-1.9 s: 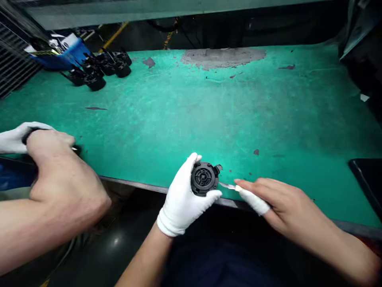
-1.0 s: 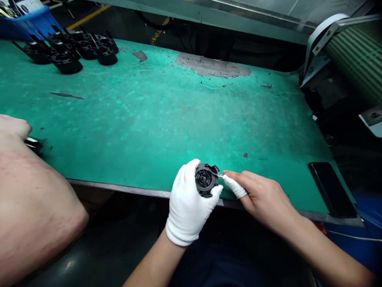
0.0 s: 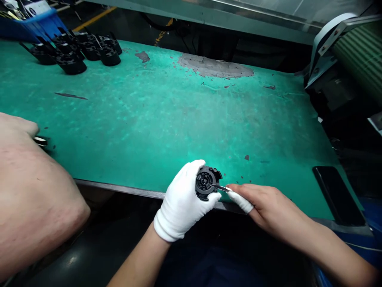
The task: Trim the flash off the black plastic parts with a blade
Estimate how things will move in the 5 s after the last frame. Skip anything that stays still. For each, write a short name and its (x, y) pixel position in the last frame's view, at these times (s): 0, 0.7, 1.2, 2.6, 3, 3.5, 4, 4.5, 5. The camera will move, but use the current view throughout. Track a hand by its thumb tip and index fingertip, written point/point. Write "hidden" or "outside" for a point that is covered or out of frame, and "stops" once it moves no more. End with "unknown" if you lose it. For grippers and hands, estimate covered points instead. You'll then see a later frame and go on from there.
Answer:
round black plastic part: (207, 183) (210, 180) (207, 180) (203, 170) (203, 168) (203, 169) (223, 206) (218, 202) (217, 200)
small metal trimming blade: (223, 188) (221, 188) (227, 194) (231, 171) (227, 153) (227, 153) (245, 209) (221, 208) (216, 207)
left hand: (214, 191)/(204, 163) (218, 193)/(215, 163) (221, 192)/(202, 162) (203, 183)/(165, 143) (215, 177)/(194, 150) (213, 178)/(194, 151) (204, 194)/(206, 172) (203, 198)/(209, 191) (202, 202)/(208, 192)
right hand: (245, 201)/(224, 190) (249, 199)/(226, 190) (234, 205)/(226, 212) (242, 180)/(229, 173) (243, 163)/(231, 153) (243, 160)/(230, 151) (225, 224)/(217, 192) (236, 217)/(220, 225) (224, 209)/(225, 229)

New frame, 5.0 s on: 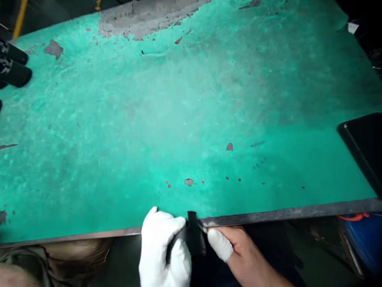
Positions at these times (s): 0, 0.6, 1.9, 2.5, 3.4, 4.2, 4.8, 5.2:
round black plastic part: (192, 237) outside (187, 244) (186, 251) outside (154, 243) (149, 246) (146, 251)
small metal trimming blade: (203, 228) (233, 252) (203, 230) (199, 236) outside hidden hidden (170, 211)
left hand: (177, 239)/(182, 225) (181, 286)/(162, 246) (195, 234)/(196, 244) (196, 239)/(196, 256) (173, 276)/(172, 258) (150, 241)/(154, 210) (147, 244)/(155, 212) (147, 240)/(150, 213)
right hand: (210, 233)/(217, 253) (206, 271)/(189, 252) (212, 237)/(205, 250) (210, 241)/(201, 255) outside (187, 225)/(184, 226) (191, 220)/(170, 210) (196, 216)/(173, 202)

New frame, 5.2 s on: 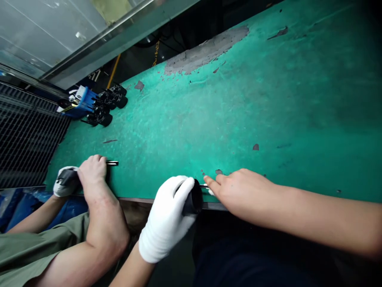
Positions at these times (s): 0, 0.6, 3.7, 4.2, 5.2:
round black plastic part: (192, 197) (194, 195) (186, 109) stops
round black plastic part: hidden hidden (224, 182) (239, 175) (219, 182)
small metal trimming blade: (204, 186) (211, 203) hidden (268, 184) (241, 180)
left hand: (188, 201)/(194, 179) (199, 204)/(196, 177) (219, 199)/(204, 162) (254, 188)/(233, 151) (237, 201)/(208, 159)
right hand: (224, 192)/(206, 181) (227, 201)/(208, 191) (262, 195)/(243, 175) (304, 202)/(277, 182) (276, 194)/(249, 178)

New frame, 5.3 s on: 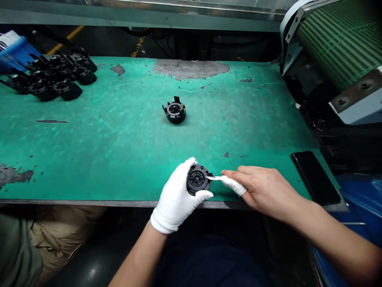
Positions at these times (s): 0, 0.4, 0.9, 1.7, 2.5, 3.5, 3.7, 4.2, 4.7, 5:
round black plastic part: (198, 180) (192, 182) (189, 176) (183, 180) (188, 179) (192, 183) (188, 185) (192, 181) stops
small metal trimming blade: (215, 178) (242, 146) (206, 166) (214, 155) (199, 178) (207, 177) (199, 184) (199, 179) (201, 182) (208, 175)
left hand: (212, 195)/(193, 160) (194, 194)/(192, 157) (204, 187)/(178, 158) (185, 195)/(182, 160) (204, 185)/(183, 160) (205, 205)/(199, 161) (206, 209)/(185, 155) (209, 194)/(185, 161) stops
right hand: (238, 183)/(221, 174) (265, 159)/(251, 149) (224, 171)/(212, 165) (234, 162)/(220, 157) (222, 181)/(205, 175) (223, 185)/(212, 179) (217, 187)/(207, 183) (220, 184)/(204, 178) (223, 184)/(209, 177) (223, 186)/(213, 183)

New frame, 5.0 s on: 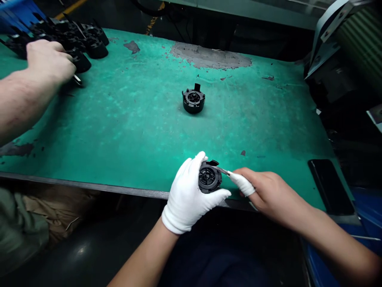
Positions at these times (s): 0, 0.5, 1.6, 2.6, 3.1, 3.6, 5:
small metal trimming blade: (224, 171) (217, 183) (219, 178) (224, 186) (217, 184) (221, 153) (224, 181)
left hand: (228, 194)/(203, 153) (229, 192)/(204, 154) (228, 194)/(204, 155) (227, 194)/(205, 156) (228, 193)/(207, 156) (221, 222)/(192, 185) (227, 198)/(210, 163)
right hand: (241, 185)/(229, 180) (237, 199)/(224, 197) (248, 189)/(241, 191) (251, 192)/(236, 192) (246, 202)/(228, 197) (234, 172)/(222, 158) (260, 199)/(229, 178)

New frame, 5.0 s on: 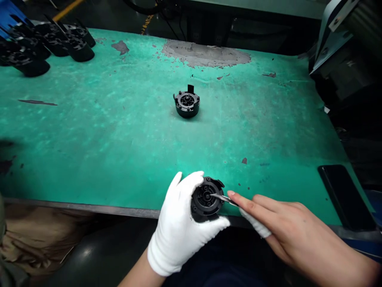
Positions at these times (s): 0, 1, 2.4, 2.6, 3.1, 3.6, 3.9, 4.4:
round black plastic part: (208, 199) (205, 211) (212, 209) (216, 211) (217, 211) (218, 208) stops
small metal trimming blade: (224, 199) (220, 191) (224, 221) (241, 216) (229, 204) (231, 196) (241, 210) (236, 210)
left hand: (228, 221)/(207, 179) (216, 236)/(193, 206) (234, 235)/(211, 187) (236, 229)/(215, 196) (235, 226)/(216, 201) (236, 223)/(216, 200) (240, 226)/(218, 202) (239, 222)/(217, 203)
right hand: (268, 221)/(230, 196) (225, 210)/(216, 190) (258, 252)/(230, 224) (258, 234)/(238, 214) (256, 219)/(238, 202) (255, 211)/(238, 193) (264, 227)/(245, 209) (266, 231)/(249, 210)

